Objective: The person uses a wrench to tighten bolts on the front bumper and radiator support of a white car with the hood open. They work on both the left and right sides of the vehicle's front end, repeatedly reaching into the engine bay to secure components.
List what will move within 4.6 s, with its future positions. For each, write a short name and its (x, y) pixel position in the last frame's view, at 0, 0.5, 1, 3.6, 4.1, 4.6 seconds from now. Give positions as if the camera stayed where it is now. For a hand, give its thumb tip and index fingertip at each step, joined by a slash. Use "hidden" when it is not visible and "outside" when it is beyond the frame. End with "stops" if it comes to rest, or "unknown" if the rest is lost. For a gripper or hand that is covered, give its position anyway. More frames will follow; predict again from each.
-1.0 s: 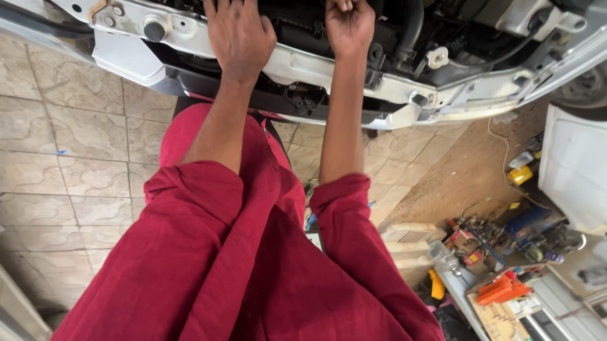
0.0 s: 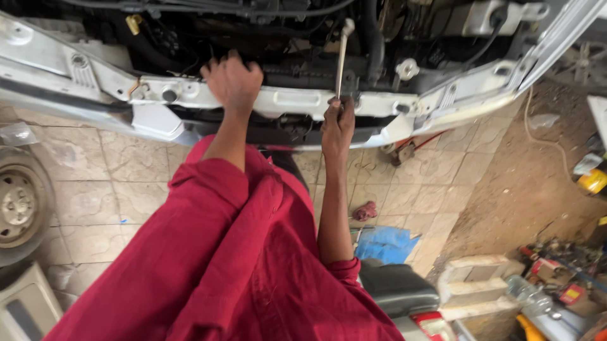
silver metal socket wrench: (342, 61) outside hidden (358, 138) (350, 177) (346, 212)
left hand: (248, 64)/(236, 61) (260, 85)/(251, 82) (263, 75)/(255, 70) (227, 78)/(218, 58) unknown
right hand: (334, 101)/(328, 107) outside unknown

